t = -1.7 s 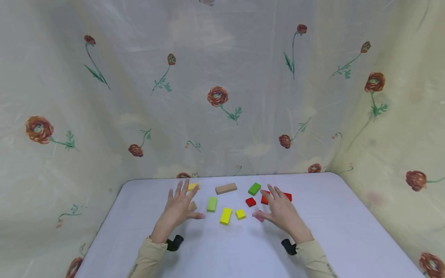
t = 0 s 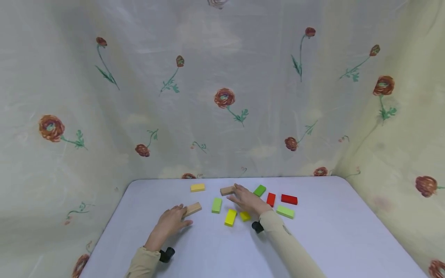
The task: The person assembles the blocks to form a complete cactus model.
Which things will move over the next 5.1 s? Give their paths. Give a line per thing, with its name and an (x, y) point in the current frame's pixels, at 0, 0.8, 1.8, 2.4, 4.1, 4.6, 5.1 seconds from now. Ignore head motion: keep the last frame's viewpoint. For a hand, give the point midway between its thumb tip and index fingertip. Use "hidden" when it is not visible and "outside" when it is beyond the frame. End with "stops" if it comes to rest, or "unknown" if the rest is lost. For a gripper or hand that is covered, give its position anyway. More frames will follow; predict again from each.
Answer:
long natural wood block: (192, 209) (191, 210) (191, 213) (202, 222) hidden hidden (245, 270)
left hand: (196, 210) (192, 215) (198, 218) (209, 227) unknown
right hand: (234, 191) (238, 192) (242, 195) (245, 196) stops

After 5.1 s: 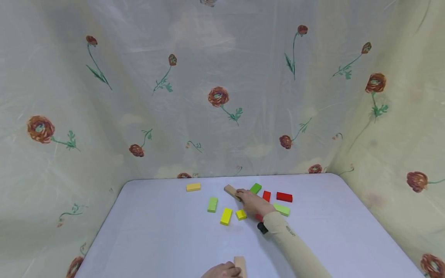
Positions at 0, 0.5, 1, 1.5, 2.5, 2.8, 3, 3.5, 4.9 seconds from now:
long natural wood block: (233, 192) (233, 192) (234, 192) (235, 193) (242, 201) (244, 204) (245, 206) (247, 213) (246, 225)
right hand: (242, 197) (242, 197) (242, 196) (243, 198) (251, 205) (252, 209) (253, 211) (253, 218) (250, 226)

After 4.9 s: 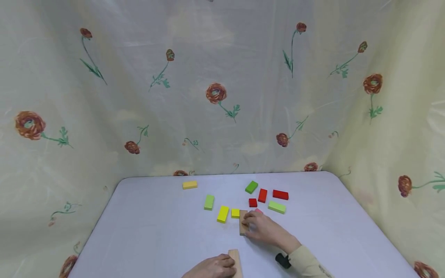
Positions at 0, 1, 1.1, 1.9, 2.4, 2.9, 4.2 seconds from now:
long natural wood block: (243, 222) (234, 226) (232, 226) (229, 229) (229, 232) stops
small yellow square block: (235, 213) (226, 213) (224, 213) (219, 214) stops
bright yellow rectangular block: (222, 214) (217, 213) (215, 213) (210, 212) stops
right hand: (247, 223) (238, 228) (236, 228) (233, 231) (233, 233) (233, 235) (234, 238)

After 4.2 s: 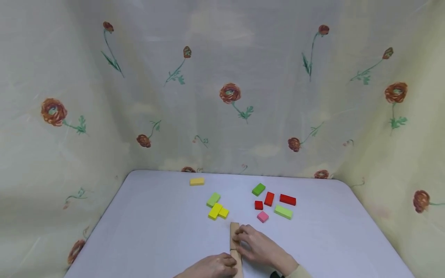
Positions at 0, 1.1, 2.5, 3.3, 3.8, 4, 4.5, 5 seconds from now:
small pink square block: (263, 217) hidden (262, 216) (244, 215) (238, 217) (237, 217) (236, 218) (234, 218)
right hand: (238, 238) (250, 216) (265, 213) (249, 211) (243, 212) (241, 212) stops

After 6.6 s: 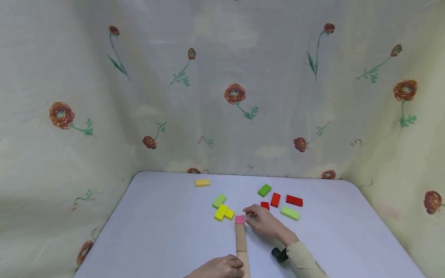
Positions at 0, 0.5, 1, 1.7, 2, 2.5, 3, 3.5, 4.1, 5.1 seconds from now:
light green rectangular block: (290, 213) (290, 213) (290, 213) (290, 213) (287, 215) (272, 221) (261, 225) (256, 228) (254, 230) (254, 232)
right hand: (247, 211) (267, 207) (286, 201) (291, 209) (288, 211) (274, 216) (263, 220) (258, 222) (255, 224) (259, 217)

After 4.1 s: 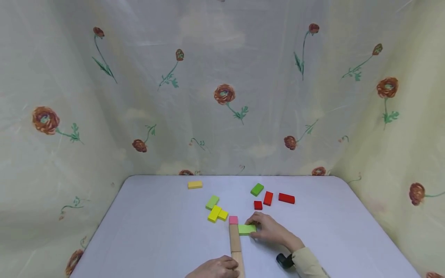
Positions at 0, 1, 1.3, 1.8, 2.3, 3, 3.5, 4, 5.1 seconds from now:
long red block: (286, 198) (286, 198) (286, 198) (286, 197) (286, 197) (286, 198) (287, 201) (282, 209) (262, 217)
right hand: (249, 224) (252, 216) (264, 206) (284, 192) (287, 191) (289, 194) (290, 198) (283, 204) (264, 211)

